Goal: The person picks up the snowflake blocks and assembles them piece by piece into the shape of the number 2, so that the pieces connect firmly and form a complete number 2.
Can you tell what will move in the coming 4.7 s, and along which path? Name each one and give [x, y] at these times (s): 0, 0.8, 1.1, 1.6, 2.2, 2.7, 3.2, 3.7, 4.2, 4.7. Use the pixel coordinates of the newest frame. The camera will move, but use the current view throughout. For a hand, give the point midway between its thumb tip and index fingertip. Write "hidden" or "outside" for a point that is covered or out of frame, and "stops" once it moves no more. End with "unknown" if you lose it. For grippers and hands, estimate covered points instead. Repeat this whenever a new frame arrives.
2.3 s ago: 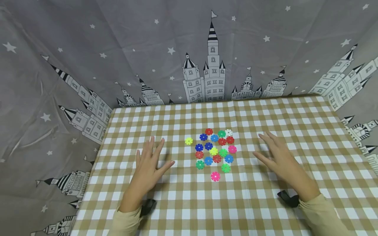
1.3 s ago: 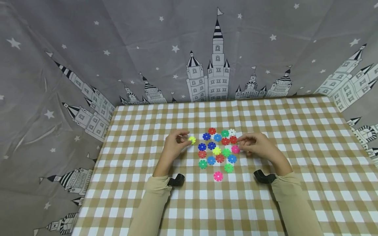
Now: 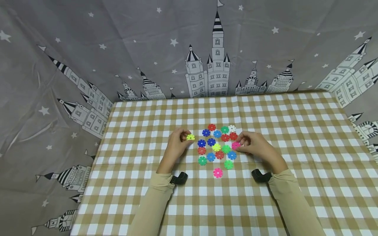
yellow snowflake block: [190, 137] [194, 138] [199, 139] [205, 142] [208, 144] [208, 144] [209, 146] [209, 147] [209, 146] [205, 141]
pink snowflake block: [236, 146] [234, 140] [227, 138] [220, 140] [216, 142] [215, 142] [216, 144] [215, 145] [215, 145] [212, 139]
left hand: [185, 138] [185, 136] [189, 138] [196, 140] [199, 141] [199, 140] [200, 142] [201, 143] [201, 143] [196, 138]
right hand: [229, 146] [228, 141] [223, 140] [216, 139] [212, 141] [213, 142] [211, 144] [211, 145] [211, 144] [216, 144]

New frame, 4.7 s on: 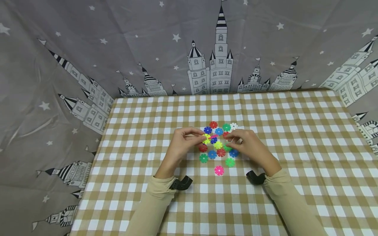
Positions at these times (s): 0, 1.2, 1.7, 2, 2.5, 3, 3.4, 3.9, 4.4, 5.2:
yellow snowflake block: [207, 139] [206, 138] [206, 138] [205, 138] [204, 137] [205, 137] [203, 137] [202, 137] [205, 138] [198, 151]
pink snowflake block: [214, 137] [213, 136] [213, 136] [212, 135] [211, 135] [211, 135] [210, 136] [208, 136] [211, 135] [204, 146]
green snowflake block: [227, 147] [228, 143] [226, 135] [221, 131] [220, 132] [219, 133] [217, 133] [216, 133] [217, 133] [210, 141]
right hand: [218, 141] [221, 142] [221, 132] [217, 128] [216, 128] [214, 130] [212, 131] [210, 130] [211, 129] [204, 136]

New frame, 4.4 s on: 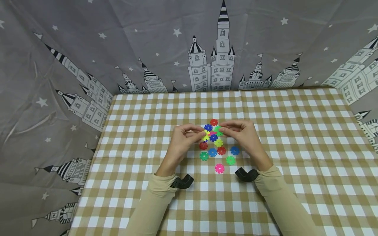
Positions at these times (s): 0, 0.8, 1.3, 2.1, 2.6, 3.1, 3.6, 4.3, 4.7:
yellow snowflake block: [206, 136] [198, 149] [196, 146] [196, 145] [196, 145] [196, 145] [197, 146] [199, 151] [196, 151]
pink snowflake block: [212, 133] [205, 144] [201, 141] [202, 140] [201, 140] [202, 140] [202, 140] [203, 145] [201, 145]
green snowflake block: [219, 131] [212, 140] [208, 135] [207, 135] [207, 134] [207, 135] [208, 134] [209, 138] [208, 140]
light blue snowflake block: [235, 151] [235, 151] [235, 151] [235, 150] [234, 146] [227, 137] [219, 134] [215, 137] [214, 139]
right hand: [212, 127] [205, 134] [224, 141] [228, 150] [227, 148] [221, 136] [213, 136] [211, 139] [210, 141]

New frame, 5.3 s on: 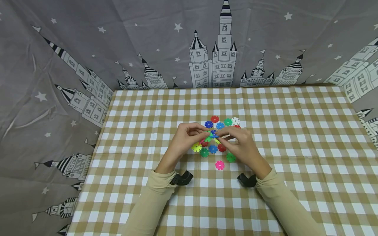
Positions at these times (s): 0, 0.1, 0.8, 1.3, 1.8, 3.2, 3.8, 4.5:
yellow snowflake block: [197, 147] [197, 147] [196, 146] [195, 145] [195, 145] [194, 145] [195, 145] [198, 155]
green snowflake block: [209, 136] [209, 136] [207, 135] [207, 135] [207, 134] [206, 133] [206, 134] [202, 141]
green snowflake block: [231, 157] [231, 157] [231, 157] [231, 156] [228, 148] [220, 133] [218, 132] [215, 134]
right hand: [210, 137] [210, 136] [221, 156] [223, 157] [219, 146] [213, 130] [213, 127] [211, 132]

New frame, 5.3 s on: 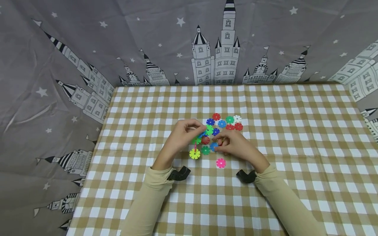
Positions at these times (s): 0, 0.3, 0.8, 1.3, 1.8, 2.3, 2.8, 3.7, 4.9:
light blue snowflake block: [214, 146] [214, 146] [216, 145] [219, 135] stops
right hand: [206, 145] [206, 146] [209, 144] [215, 135] [214, 136] [214, 130] [216, 132] [214, 136] [214, 138]

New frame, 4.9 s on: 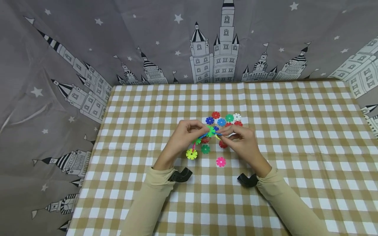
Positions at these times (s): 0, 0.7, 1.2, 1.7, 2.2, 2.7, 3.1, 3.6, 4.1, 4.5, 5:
green snowflake block: [211, 131] [211, 134] [204, 127] [204, 128] [204, 128] [206, 130] [205, 132] [205, 132] [205, 135] [205, 134] [207, 131]
light blue snowflake block: [218, 133] [218, 134] [211, 127] [211, 127] [211, 129] [213, 131] [213, 132] [213, 134] [213, 135] [212, 136] [214, 133]
red snowflake block: [223, 144] [223, 144] [223, 144] [222, 149] [224, 131] [223, 130] [222, 131] [221, 133] [219, 135] stops
left hand: [202, 131] [202, 132] [196, 126] [194, 125] [196, 126] [198, 128] [200, 129] [201, 131] [201, 133] [201, 132] [198, 124]
right hand: [213, 137] [212, 134] [215, 149] [215, 149] [217, 131] [216, 130] [216, 131] [215, 133] stops

